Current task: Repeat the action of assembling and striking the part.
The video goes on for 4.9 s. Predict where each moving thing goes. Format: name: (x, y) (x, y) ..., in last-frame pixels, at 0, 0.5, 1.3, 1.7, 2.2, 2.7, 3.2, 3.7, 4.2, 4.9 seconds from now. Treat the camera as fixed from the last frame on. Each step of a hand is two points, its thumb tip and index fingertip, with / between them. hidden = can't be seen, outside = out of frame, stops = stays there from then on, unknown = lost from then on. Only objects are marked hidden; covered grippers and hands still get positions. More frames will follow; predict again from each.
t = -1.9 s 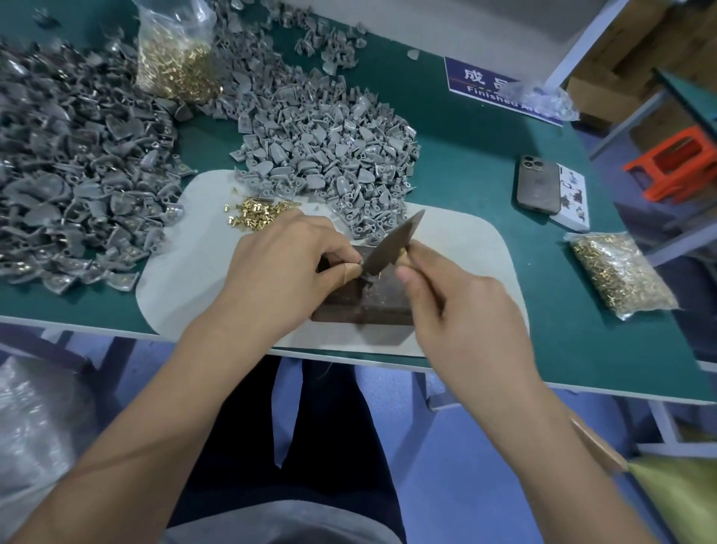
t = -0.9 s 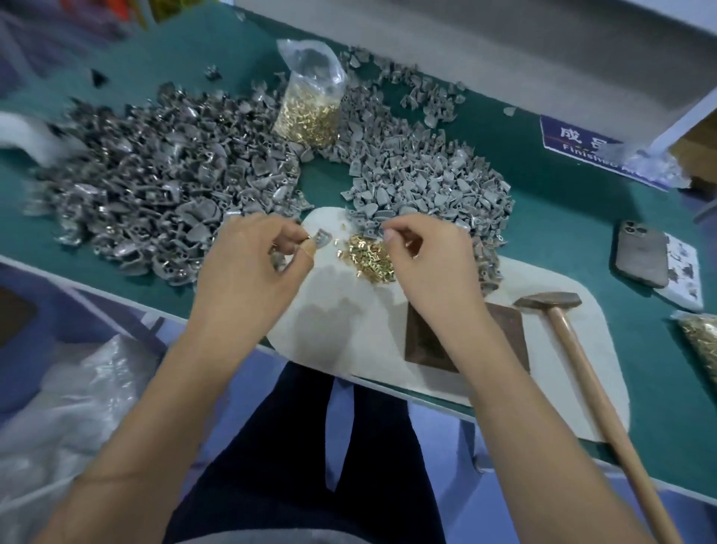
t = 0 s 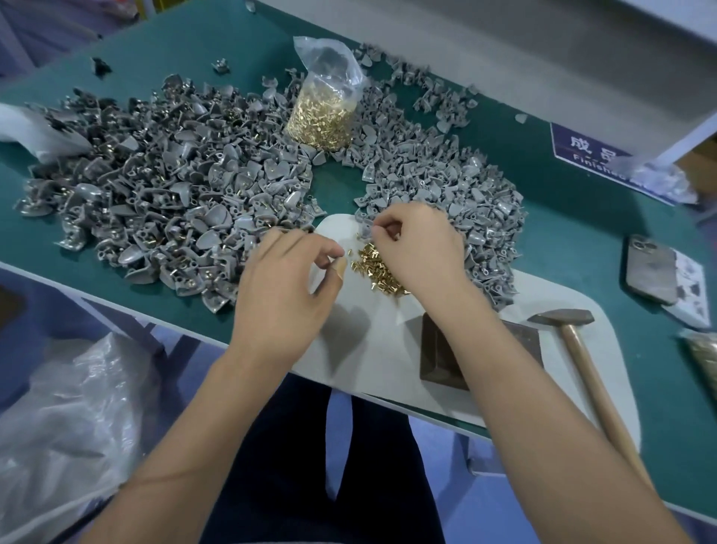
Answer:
small gray plastic part: hidden hidden hidden (337, 269) (317, 263) (350, 267) (496, 313) (498, 355) (487, 352) (489, 351)
small brass rivet: hidden hidden hidden hidden hidden hidden hidden (519, 340) (485, 346) hidden
left hand: (336, 262)/(337, 257) (338, 273)/(340, 271) (334, 274)/(338, 261) (337, 272)/(328, 261) (322, 264)/(322, 242) (369, 272)/(377, 254) (509, 325)/(524, 308) (489, 358)/(494, 344) (474, 352)/(482, 345) (484, 349)/(483, 342)
right hand: (383, 225)/(374, 227) (385, 223)/(375, 223) (367, 227)/(365, 227) (336, 256)/(339, 261) (346, 238)/(357, 248) (395, 206)/(393, 217) (542, 322)/(540, 307) (529, 341)/(523, 335) (498, 344)/(500, 348) (498, 346)/(492, 346)

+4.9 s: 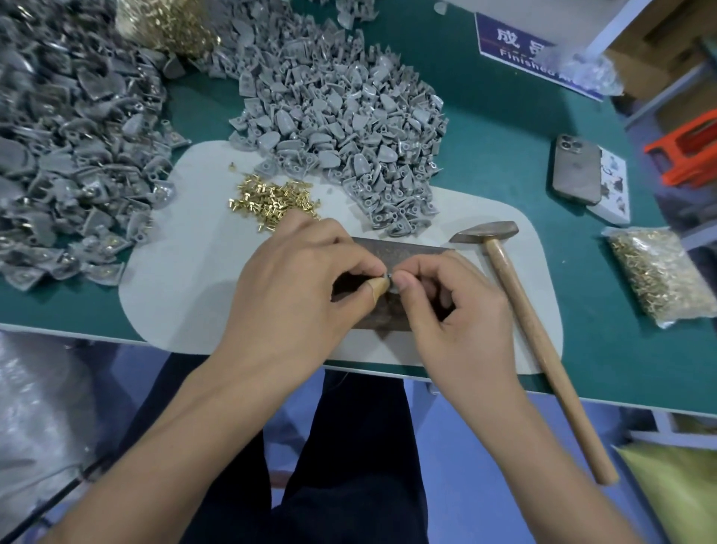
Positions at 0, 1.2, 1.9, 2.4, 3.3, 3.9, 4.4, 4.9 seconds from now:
hammer with wooden handle: (495, 252) (495, 252) (495, 252) (495, 252) (497, 241) (520, 227) (496, 270) (473, 251)
right hand: (403, 275)/(397, 276) (400, 274)/(396, 278) (404, 273)/(399, 282) (410, 275)/(404, 288) (512, 251)/(508, 249) (554, 285)/(536, 303) (522, 315)/(521, 315) (499, 283)/(468, 274)

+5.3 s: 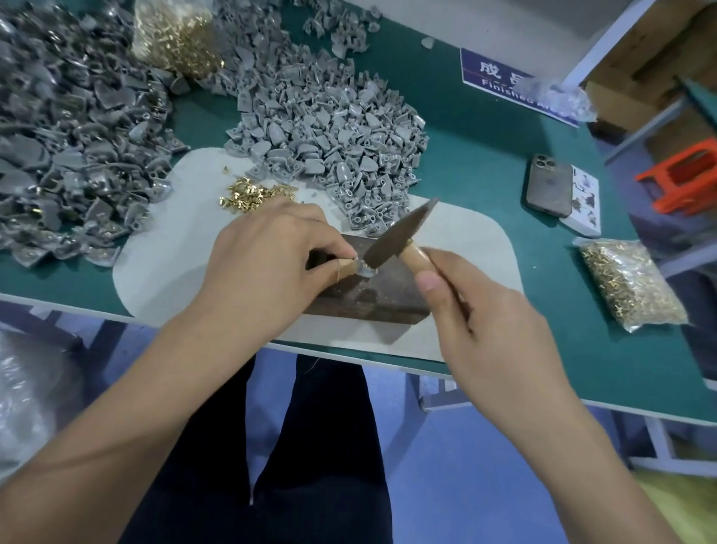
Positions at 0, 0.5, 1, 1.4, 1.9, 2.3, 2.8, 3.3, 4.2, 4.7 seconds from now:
hammer with wooden handle: (411, 252) (410, 261) (405, 259) (462, 244) (442, 272) (460, 281) stops
small gray plastic part: (365, 268) (363, 272) (363, 273) (367, 270) (316, 240) (64, 188) outside hidden hidden hidden
left hand: (358, 262)/(353, 255) (360, 262)/(353, 257) (358, 263)/(354, 258) (358, 264)/(353, 260) (297, 245)/(298, 239) (50, 209)/(48, 195) outside (143, 144)/(147, 141) (266, 162)/(259, 154) (275, 163)/(274, 154)
right hand: (429, 268)/(412, 251) (422, 281)/(411, 265) (421, 278)/(408, 259) (473, 268)/(468, 231) (409, 261)/(403, 240) (88, 201)/(61, 172) outside (221, 128)/(212, 130) (317, 190)/(302, 184) (298, 183)/(290, 188)

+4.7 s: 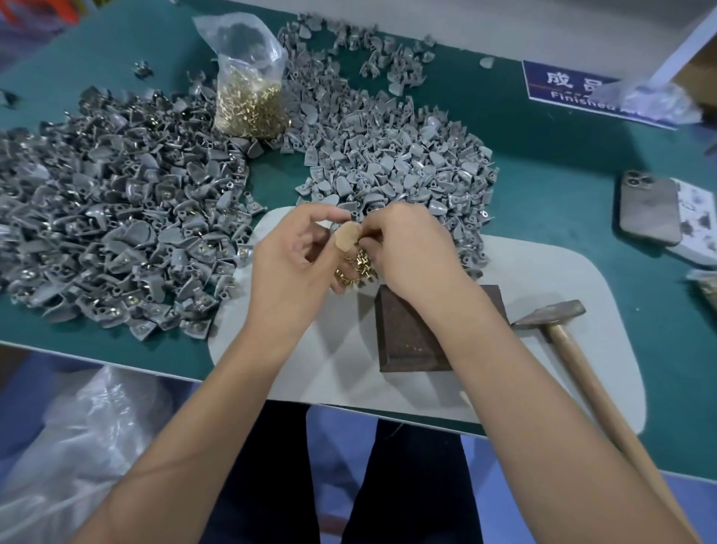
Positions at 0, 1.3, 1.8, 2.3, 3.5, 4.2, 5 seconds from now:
hammer with wooden handle: (559, 335) (559, 335) (559, 335) (559, 335) (559, 335) (578, 330) (533, 295)
small gray plastic part: (339, 225) (455, 313) (442, 333) (442, 332) (442, 329) (452, 327) (452, 326)
left hand: (349, 227)/(348, 218) (442, 307)/(449, 301) (434, 329)/(437, 317) (430, 330)/(431, 322) (432, 332)/(433, 325) (440, 322)/(433, 325) (437, 325)/(436, 320)
right hand: (367, 236)/(360, 241) (482, 283)/(481, 273) (441, 321)/(440, 323) (444, 319)/(442, 324) (455, 328)/(451, 339) (595, 349)/(603, 360) (561, 313)/(531, 287)

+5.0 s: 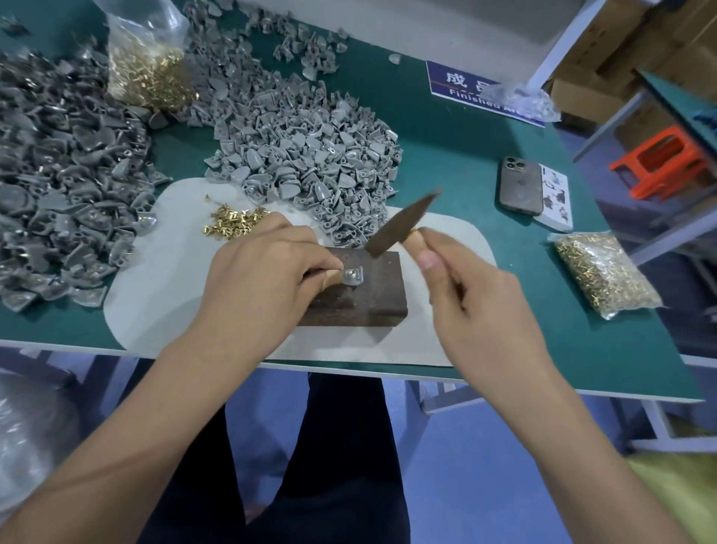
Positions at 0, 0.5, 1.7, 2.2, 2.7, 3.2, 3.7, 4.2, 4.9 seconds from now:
hammer with wooden handle: (411, 238) (393, 256) (427, 236) (407, 251) (388, 262) (425, 233) (404, 259) (426, 230) (396, 265)
right hand: (429, 248)/(411, 232) (413, 264)/(397, 247) (433, 256)/(413, 239) (416, 270)/(401, 266) (397, 276)/(388, 281) (435, 249)/(418, 246) (416, 270)/(399, 267) (439, 248)/(419, 241) (408, 280)/(392, 266)

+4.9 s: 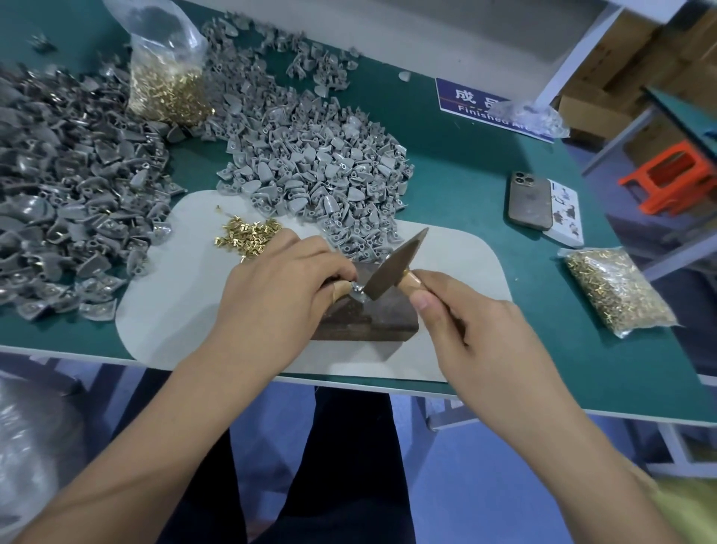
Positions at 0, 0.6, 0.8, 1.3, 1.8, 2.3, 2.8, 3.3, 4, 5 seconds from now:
hammer with wooden handle: (407, 279) (426, 267) (427, 274) (407, 280) (416, 276) (428, 266) (429, 263) (455, 282) (453, 287) (453, 287)
small gray plastic part: (358, 293) (358, 294) (365, 293) (363, 293) (363, 292) (364, 293) (363, 292) (358, 277) (93, 233) hidden
left hand: (354, 281)/(352, 278) (350, 280)/(350, 277) (351, 286)/(347, 282) (354, 287)/(351, 281) (351, 285)/(351, 281) (354, 285)/(353, 280) (354, 283)/(352, 279) (343, 281)/(340, 277) (73, 250)/(69, 232) (204, 232)/(210, 210)
right hand: (419, 294)/(402, 280) (431, 285)/(415, 269) (439, 287)/(423, 271) (417, 296)/(399, 279) (426, 289)/(408, 273) (443, 279)/(427, 262) (438, 276)/(420, 257) (470, 314)/(458, 278) (115, 225)/(103, 224) (294, 181)/(288, 192)

